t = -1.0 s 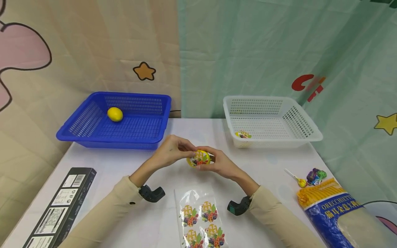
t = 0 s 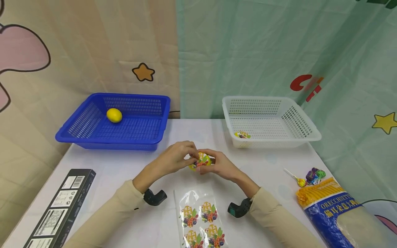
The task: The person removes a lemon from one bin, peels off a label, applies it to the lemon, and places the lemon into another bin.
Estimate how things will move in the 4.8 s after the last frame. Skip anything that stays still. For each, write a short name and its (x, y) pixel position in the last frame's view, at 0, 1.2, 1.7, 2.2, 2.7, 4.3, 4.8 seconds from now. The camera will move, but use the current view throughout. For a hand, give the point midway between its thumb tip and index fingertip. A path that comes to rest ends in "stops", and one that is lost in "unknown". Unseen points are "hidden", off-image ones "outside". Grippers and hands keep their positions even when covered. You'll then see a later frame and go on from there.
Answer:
yellow lemon: (200, 161) (201, 158) (201, 154) (202, 150) (203, 150) (213, 131) (239, 119)
fruit-print sticker: (202, 161) (204, 158) (204, 155) (205, 151) (207, 150) (216, 130) (242, 117)
left hand: (196, 161) (203, 159) (203, 155) (205, 151) (206, 150) (217, 131) (243, 117)
right hand: (195, 162) (198, 158) (200, 153) (201, 151) (203, 150) (315, 130) (315, 129)

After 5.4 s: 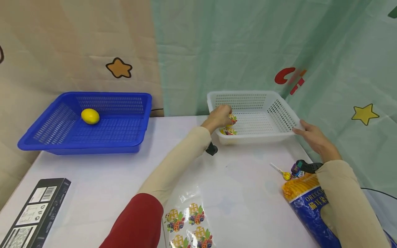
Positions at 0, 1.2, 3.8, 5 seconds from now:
yellow lemon: (90, 116) (90, 116) hidden (170, 135)
left hand: (232, 118) (220, 115) unknown
right hand: (298, 122) (298, 122) (140, 126) (173, 130)

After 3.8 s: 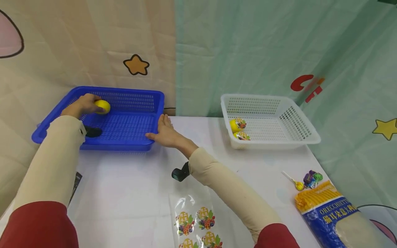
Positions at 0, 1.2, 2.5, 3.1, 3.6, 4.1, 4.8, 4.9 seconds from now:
yellow lemon: hidden (184, 137) (197, 162) (198, 166) (203, 173) stops
fruit-print sticker: (184, 223) (184, 223) (184, 223) (184, 223) (186, 202) (199, 170) (204, 168) (203, 169)
glossy sheet of fruit stickers: (195, 223) (195, 223) (195, 223) (196, 225) (197, 208) (210, 176) (216, 172) (216, 172)
right hand: (153, 123) (185, 130) (196, 156) (199, 198) (206, 182) (220, 156) (222, 150) (222, 150)

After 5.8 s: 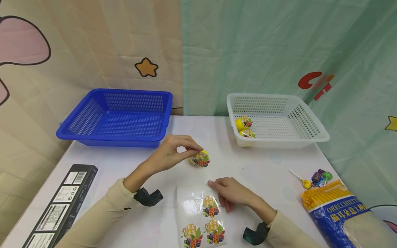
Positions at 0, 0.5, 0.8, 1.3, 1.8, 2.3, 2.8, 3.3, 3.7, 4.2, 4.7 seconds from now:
yellow lemon: (198, 158) (198, 158) (200, 157) (203, 158) (204, 161) (207, 166) (205, 169) (204, 169) (207, 169) (210, 168) (214, 166)
left hand: (198, 153) (196, 151) (195, 151) (197, 153) (199, 155) (200, 157) (200, 157) (200, 157) (202, 162) (204, 164) (206, 158)
right hand: (209, 188) (209, 159) (195, 157) (195, 158) (196, 162) (196, 163) (196, 167) (196, 167) (197, 167) (199, 164) (202, 156)

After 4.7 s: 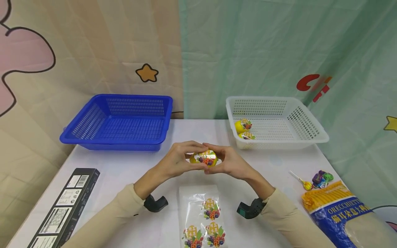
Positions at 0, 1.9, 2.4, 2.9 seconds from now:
yellow lemon: (203, 158) (201, 153) (238, 129) (262, 128)
fruit-print sticker: (206, 158) (205, 153) (242, 128) (266, 126)
left hand: (206, 160) (205, 154) (243, 131) (267, 126)
right hand: (201, 158) (307, 126) (317, 131) unknown

